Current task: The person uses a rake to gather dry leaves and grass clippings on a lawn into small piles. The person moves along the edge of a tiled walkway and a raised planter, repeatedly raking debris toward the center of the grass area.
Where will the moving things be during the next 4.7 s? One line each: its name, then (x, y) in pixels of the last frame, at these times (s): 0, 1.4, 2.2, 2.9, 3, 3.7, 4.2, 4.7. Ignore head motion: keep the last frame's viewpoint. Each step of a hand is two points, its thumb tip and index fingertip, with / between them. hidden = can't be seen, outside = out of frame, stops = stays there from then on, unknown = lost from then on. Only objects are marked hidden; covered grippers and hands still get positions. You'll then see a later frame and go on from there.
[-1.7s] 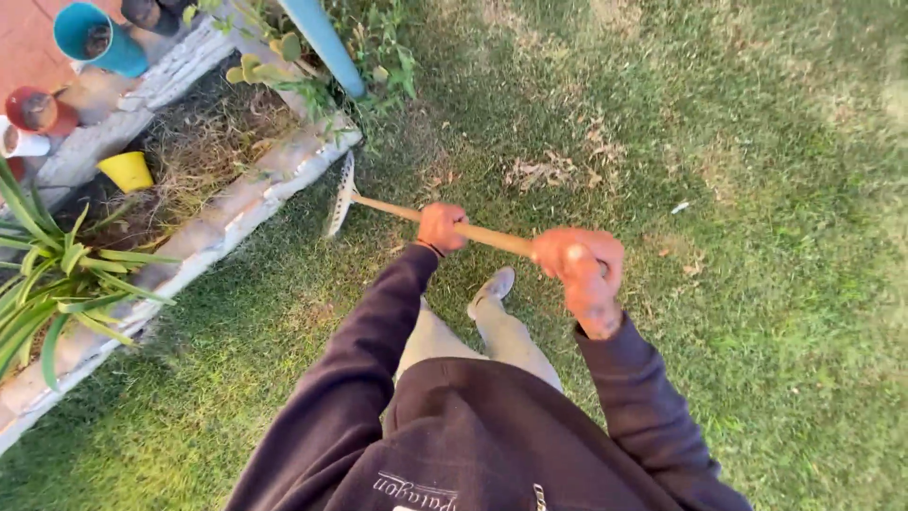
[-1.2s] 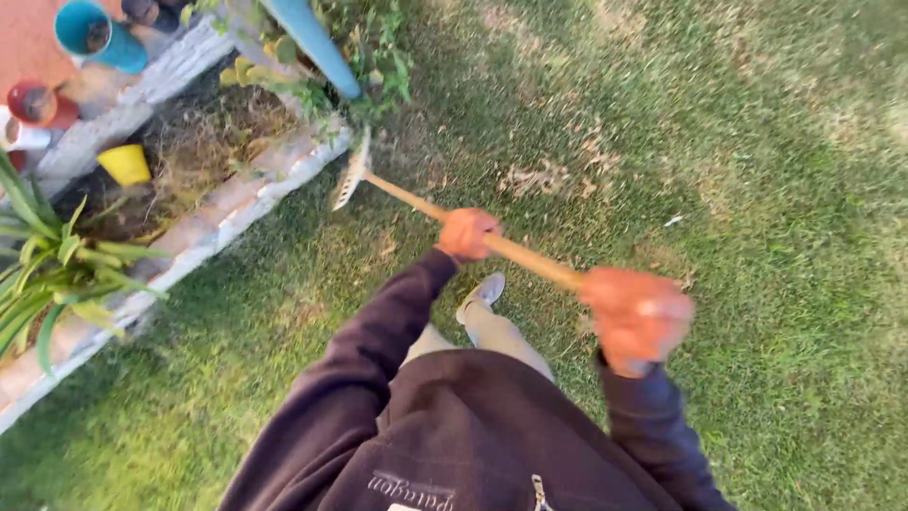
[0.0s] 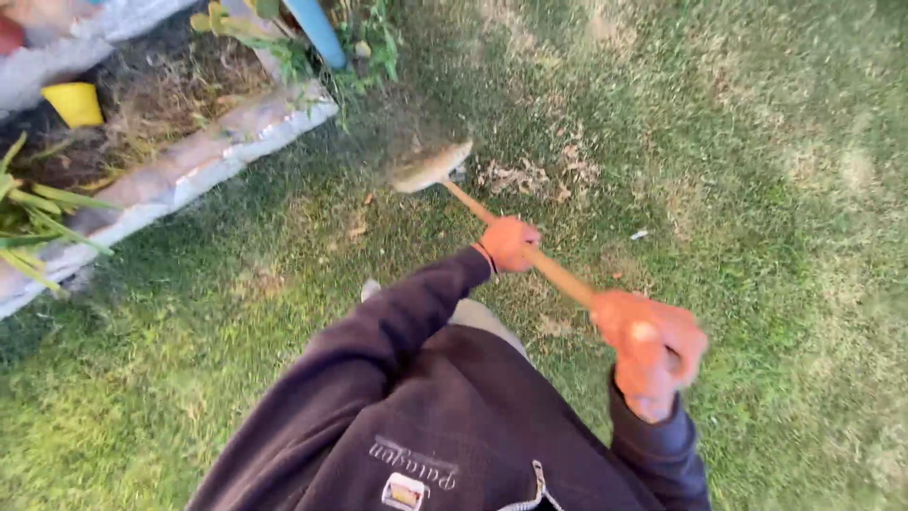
pile of dry leaves and clippings: (521, 177) (521, 177) (521, 177) (521, 177) (521, 177) (521, 177) (562, 176) (566, 173)
left hand: (536, 252)/(524, 249) (374, 290)/(358, 301) (450, 272)/(438, 270) (564, 291)/(542, 296) (527, 279)/(505, 284) (573, 303)/(565, 299) (595, 287)/(594, 280) (506, 189)/(501, 187)
right hand: (632, 332)/(615, 339) (335, 398)/(362, 416) (524, 337)/(529, 340) (752, 435)/(708, 441) (684, 376)/(655, 394) (797, 436)/(771, 469) (856, 409)/(827, 463) (654, 160)/(633, 200)

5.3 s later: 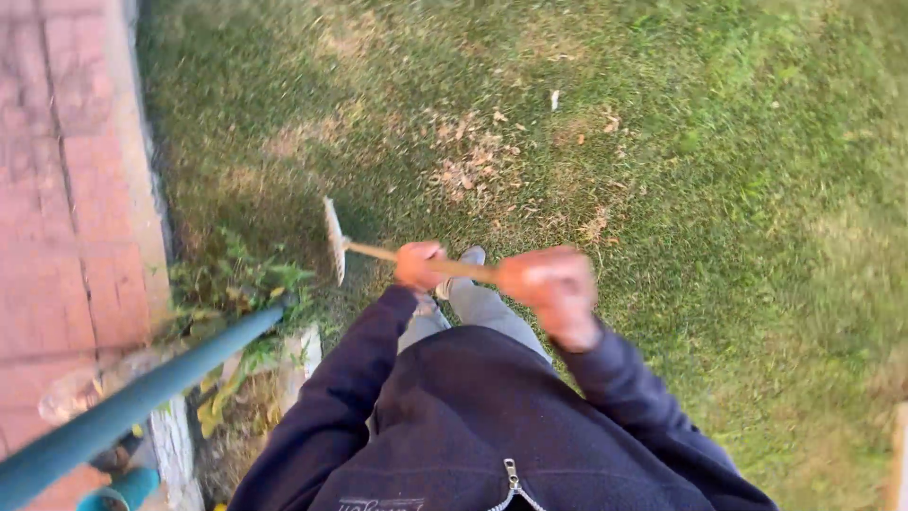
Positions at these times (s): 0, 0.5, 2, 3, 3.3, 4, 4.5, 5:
pile of dry leaves and clippings: (472, 163) (499, 150) (481, 144) (481, 144) (481, 144) (481, 144) (502, 173) (514, 187)
left hand: (449, 258)/(434, 262) (572, 229)/(571, 228) (519, 176)/(519, 165) outside (374, 41)/(358, 38) (404, 84)/(390, 79) (542, 191)/(523, 185) (495, 174)/(491, 172)
right hand: (531, 277)/(535, 306) (773, 255)/(761, 312) (616, 38)/(603, 118) outside outside (405, 11)/(394, 41) (599, 60)/(579, 93) (584, 116)/(570, 141)

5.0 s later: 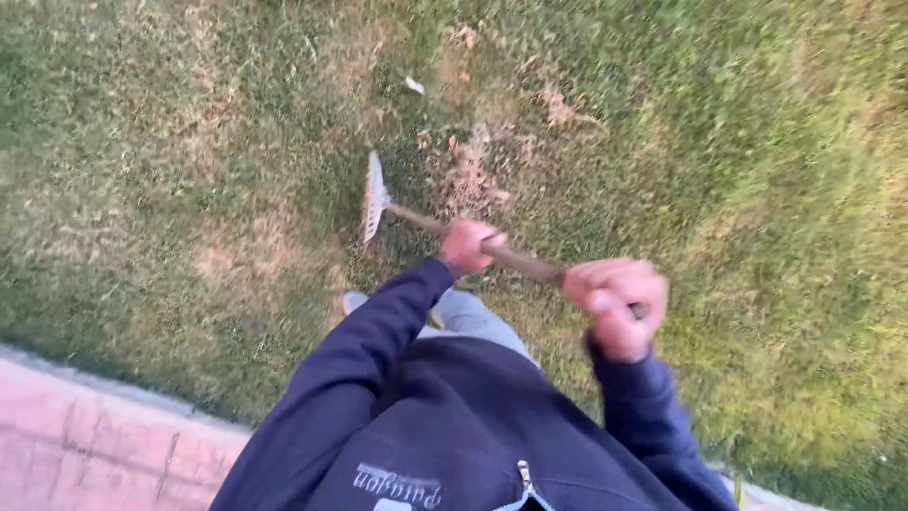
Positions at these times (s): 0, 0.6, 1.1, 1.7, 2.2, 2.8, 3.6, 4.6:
left hand: (499, 245)/(494, 246) (509, 238)/(485, 246) (507, 221)/(487, 228) (401, 177)/(387, 190) (483, 169)/(455, 172) (460, 153)/(449, 159) outside outside
right hand: (590, 304)/(601, 323) (655, 373)/(669, 396) (474, 304)/(518, 359) (403, 209)/(421, 241) (540, 236)/(532, 245) (359, 80)/(369, 121) outside unknown

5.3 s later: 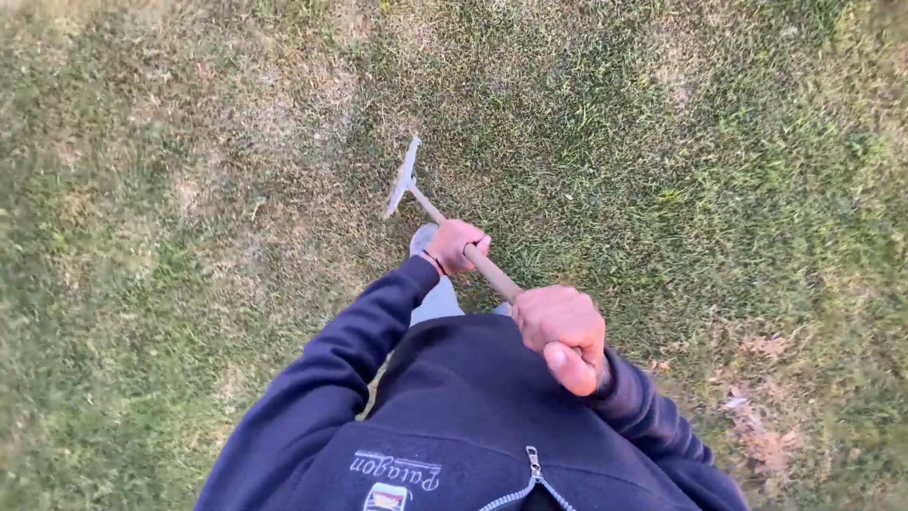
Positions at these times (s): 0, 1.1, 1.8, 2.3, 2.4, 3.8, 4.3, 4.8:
left hand: (489, 242)/(469, 253) (506, 182)/(492, 183) (484, 137)/(470, 134) (603, 256)/(600, 245) (570, 220)/(558, 213) (656, 289)/(649, 291) (841, 418)/(809, 398) (788, 385)/(783, 375)
right hand: (548, 348)/(551, 361) (474, 242)/(462, 257) (526, 100)/(508, 128) (707, 187)/(694, 223) (675, 181)/(652, 194) (877, 356)/(884, 387) outside outside

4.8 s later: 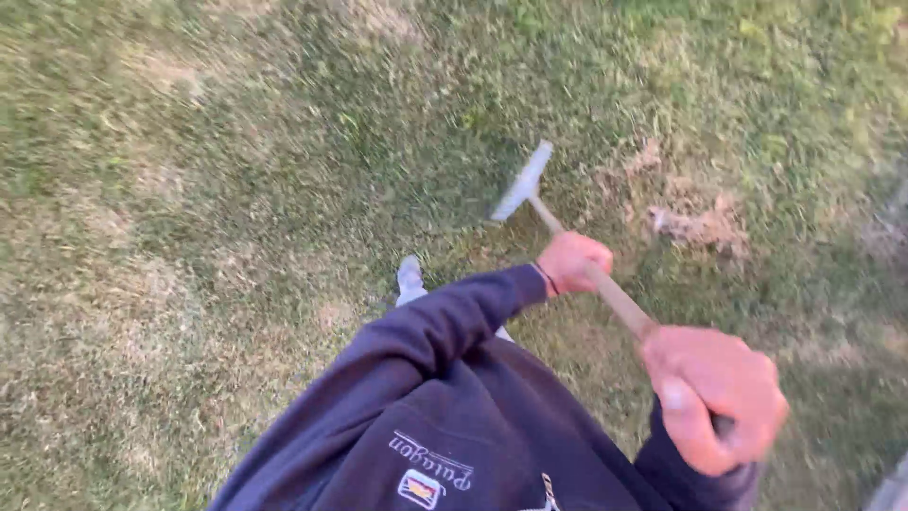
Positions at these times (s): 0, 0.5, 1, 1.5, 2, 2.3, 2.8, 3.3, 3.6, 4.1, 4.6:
left hand: (609, 280)/(600, 275) (435, 172)/(424, 174) (476, 146)/(462, 143) (534, 207)/(516, 194) (619, 268)/(601, 267) (663, 298)/(645, 301) (622, 342)/(615, 340) (604, 379)/(600, 378) (619, 346)/(613, 354) (872, 344)/(858, 355) (757, 338)/(744, 354)
right hand: (667, 384)/(680, 423) (504, 218)/(503, 234) (466, 43)/(469, 110) (688, 204)/(633, 192) (782, 353)/(865, 354) outside (783, 510)/outside outside (832, 489)/(847, 501) outside outside

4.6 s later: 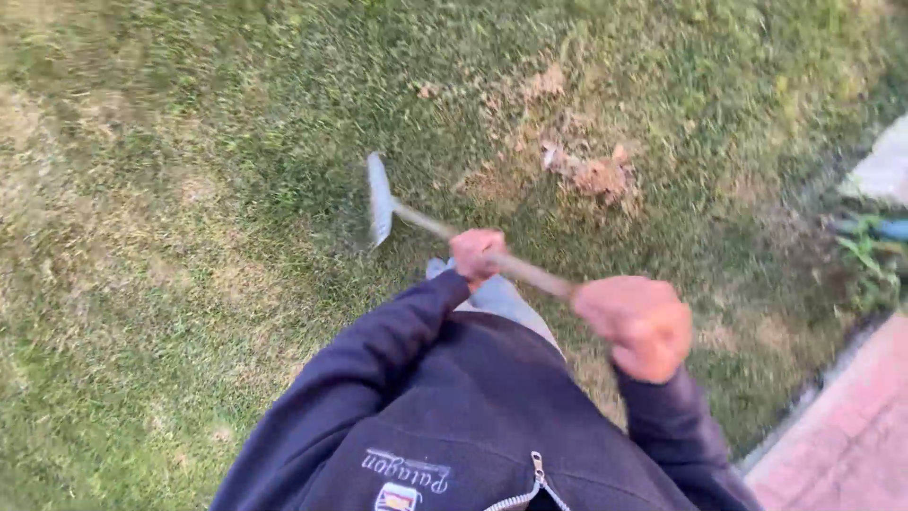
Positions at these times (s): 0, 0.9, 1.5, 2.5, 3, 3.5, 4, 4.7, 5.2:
left hand: (503, 238)/(490, 255) (541, 280)/(529, 298) (738, 243)/(714, 252) (713, 190)/(688, 198) (721, 168)/(704, 174) (736, 123)/(718, 133) outside outside outside
right hand: (607, 346)/(613, 348) (717, 384)/(705, 405) outside outside outside outside outside outside unknown

